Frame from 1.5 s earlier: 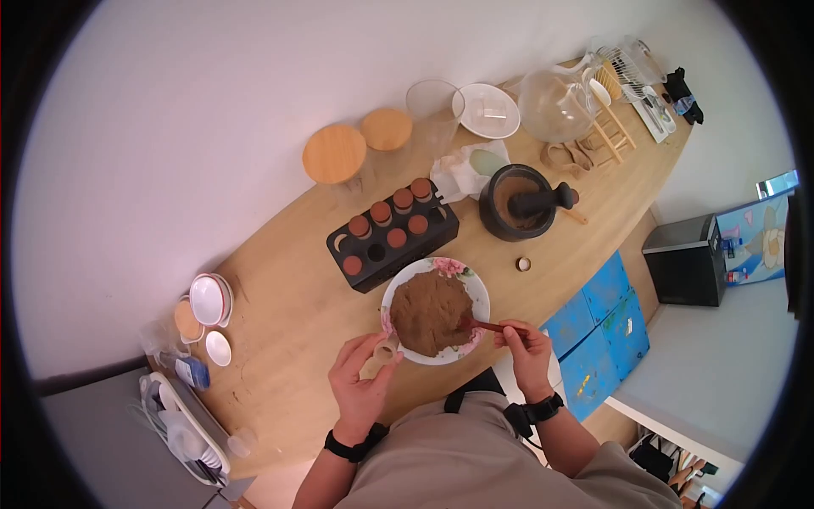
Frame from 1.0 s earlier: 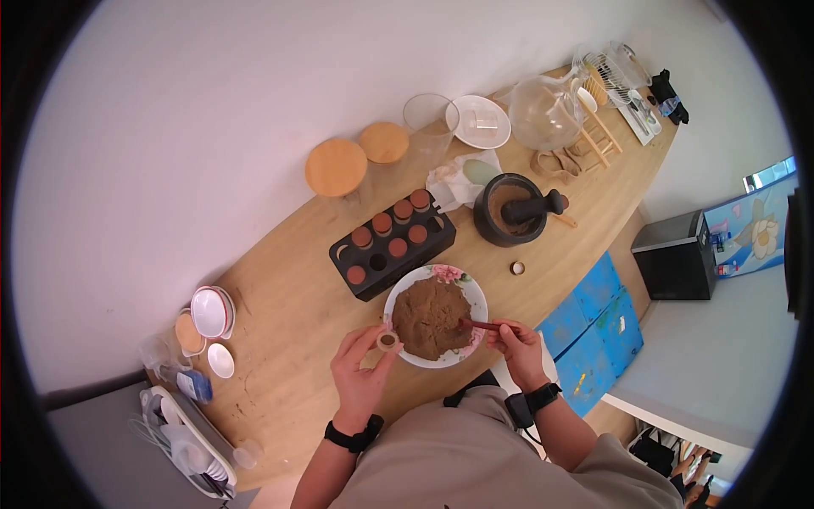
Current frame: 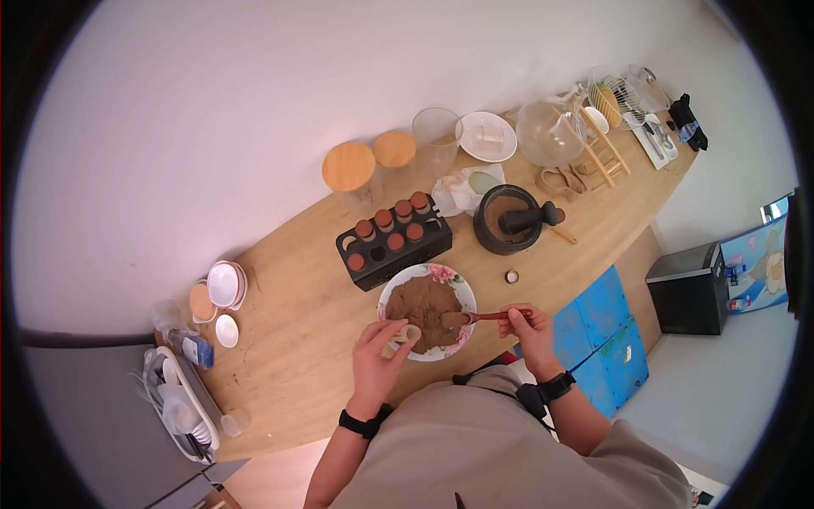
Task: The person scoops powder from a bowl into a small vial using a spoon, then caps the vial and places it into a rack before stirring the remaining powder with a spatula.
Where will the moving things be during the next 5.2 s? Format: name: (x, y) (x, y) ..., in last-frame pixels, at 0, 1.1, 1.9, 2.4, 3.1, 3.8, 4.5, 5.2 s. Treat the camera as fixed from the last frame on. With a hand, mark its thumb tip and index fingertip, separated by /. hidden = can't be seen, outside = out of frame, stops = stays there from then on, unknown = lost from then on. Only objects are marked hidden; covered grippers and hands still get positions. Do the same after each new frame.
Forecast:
small glass vial: (403, 337) (420, 326) (430, 324) (437, 322) (434, 322) (432, 325) (432, 325) (421, 323)
red-brown wooden spoon: (488, 316) (493, 310) (483, 316) (468, 331) (483, 320) (491, 321) (484, 318) (482, 318)
left hand: (409, 343)/(404, 321) (417, 337)/(416, 316) (419, 336)/(421, 315) (427, 336)/(429, 315) (431, 334)/(427, 313) (429, 336)/(426, 314) (430, 336)/(427, 314) (427, 331)/(419, 310)
right hand: (511, 310)/(502, 309) (512, 304)/(505, 302) (487, 322)/(488, 313) (463, 335)/(465, 324) (485, 330)/(486, 321) (499, 323)/(498, 317) (490, 321)/(490, 317) (488, 319)/(488, 313)

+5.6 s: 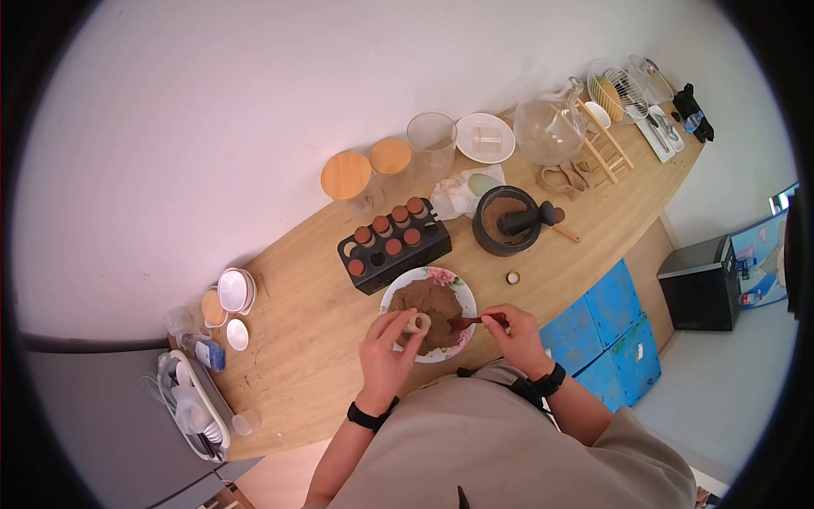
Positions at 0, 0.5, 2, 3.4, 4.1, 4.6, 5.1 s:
small glass vial: (416, 326) (417, 324) (388, 345) (425, 331) (447, 319) (430, 324) (415, 327)
left hand: (422, 332)/(412, 312) (421, 330)/(412, 310) (400, 345)/(385, 328) (416, 346)/(415, 325) (436, 336)/(434, 314) (440, 331)/(429, 311) (428, 332)/(417, 313)
right hand: (484, 320)/(485, 315) (482, 318)/(483, 314) (491, 307)/(486, 304) (514, 313)/(506, 308) (475, 333)/(474, 325) (489, 317)/(488, 311) (486, 313)/(484, 310)

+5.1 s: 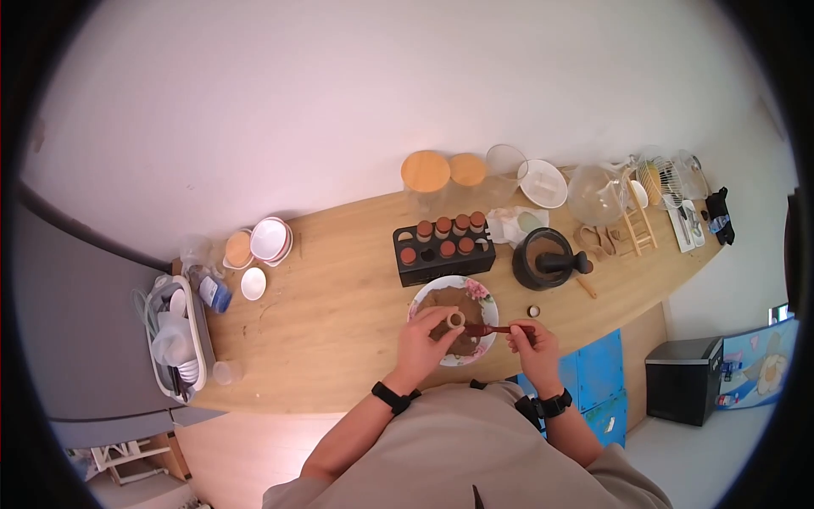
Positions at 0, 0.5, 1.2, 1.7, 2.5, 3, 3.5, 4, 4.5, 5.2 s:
small glass vial: (452, 322) (447, 317) (449, 315) (450, 315) (436, 325) (428, 331) (453, 324) (455, 321) (455, 319) (469, 319)
red-brown wooden spoon: (497, 330) (508, 323) (507, 318) (505, 316) (499, 313) (504, 315) (515, 315) (516, 315) (508, 312) (507, 316)
right hand: (513, 330)/(511, 326) (521, 324)/(518, 320) (521, 317)/(516, 315) (516, 315)/(512, 314) (510, 311)/(503, 309) (521, 310)/(513, 309) (540, 310)/(530, 310) (536, 311)/(529, 309) (517, 316)/(513, 311) (508, 323)/(508, 314)

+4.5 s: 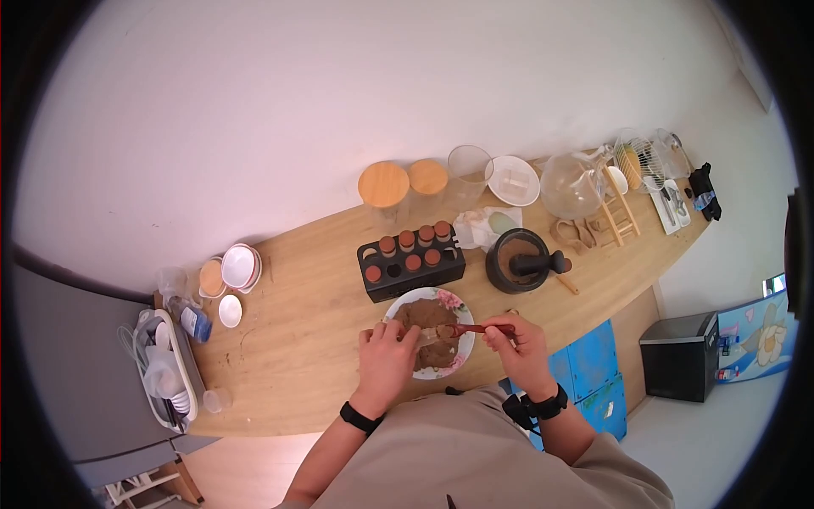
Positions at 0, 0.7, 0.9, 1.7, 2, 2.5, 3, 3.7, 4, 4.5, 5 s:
small glass vial: (426, 336) (439, 336) (439, 335) (445, 340) (445, 342) (443, 340) (431, 338) (407, 336) (396, 338) (391, 353) (401, 354)
left hand: (414, 349)/(418, 332) (429, 351)/(432, 330) (430, 352)/(433, 331) (434, 353)/(438, 331) (433, 354)/(438, 333) (433, 352)/(437, 331) (423, 351)/(425, 330) (415, 347)/(411, 327) (407, 346)/(400, 327) (401, 359)/(393, 340) (409, 361)/(401, 341)
right hand: (488, 332)/(484, 326) (478, 340)/(476, 331) (477, 340)/(476, 331) (491, 336)/(490, 331) (489, 337)/(487, 332) (492, 334)/(490, 329) (515, 334)/(510, 328) (510, 331)/(506, 326) (499, 332)/(497, 330) (481, 319)/(477, 315) (485, 315)/(478, 315)

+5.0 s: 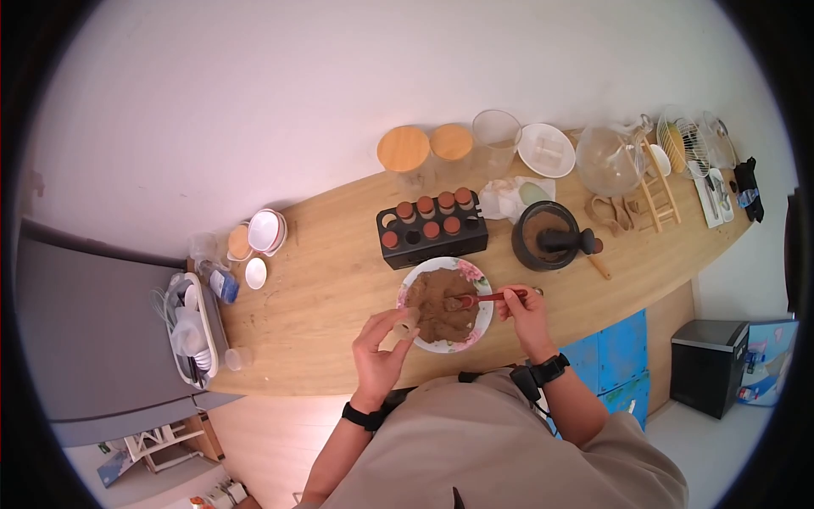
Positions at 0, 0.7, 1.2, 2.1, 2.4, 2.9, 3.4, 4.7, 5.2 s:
small glass vial: (407, 324) (420, 317) (439, 300) (441, 301) (442, 300) (451, 301) (453, 306) (423, 310) (382, 303)
red-brown wooden spoon: (487, 298) (503, 293) (511, 287) (506, 292) (505, 294) (505, 297) (495, 307) (481, 315) (481, 326)
left hand: (415, 332)/(408, 311) (422, 324)/(417, 304) (432, 313)/(430, 291) (431, 315)/(431, 292) (430, 315)/(431, 291) (436, 314)/(440, 291) (437, 319)/(441, 296) (435, 318)/(431, 295) (401, 311)/(394, 292)
right hand: (504, 291)/(498, 290) (535, 283)/(523, 286) (540, 280)/(529, 280) (532, 287)/(524, 285) (527, 291)/(519, 287) (518, 299)/(512, 292) (504, 310)/(499, 303) (487, 322)/(488, 315) (491, 325)/(490, 322)

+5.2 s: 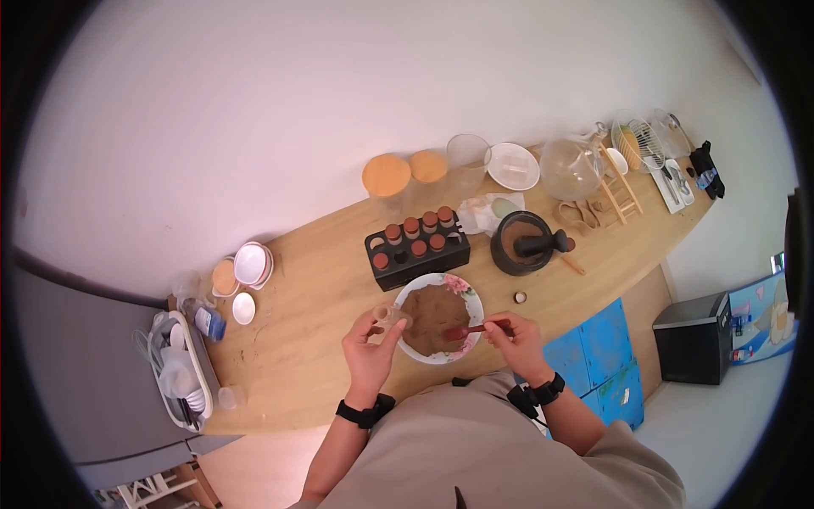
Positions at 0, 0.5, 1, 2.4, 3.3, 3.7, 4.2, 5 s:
small glass vial: (383, 318) (373, 327) (386, 324) (401, 325) (414, 333) (419, 332) (418, 331) (437, 323)
red-brown wooden spoon: (477, 328) (457, 329) (481, 334) (486, 325) (486, 323) (491, 323) (489, 320) (506, 309)
left hand: (402, 323)/(393, 307) (390, 333)/(379, 318) (398, 332)/(390, 315) (409, 332)/(403, 311) (420, 340)/(417, 319) (426, 339)/(423, 318) (425, 338)/(420, 318) (437, 335)/(435, 313)
right hand: (486, 326)/(485, 323) (467, 332)/(465, 325) (498, 331)/(495, 329) (510, 319)/(500, 320) (517, 314)/(504, 316) (523, 315)/(510, 318) (518, 311)/(506, 313) (534, 298)/(526, 298)

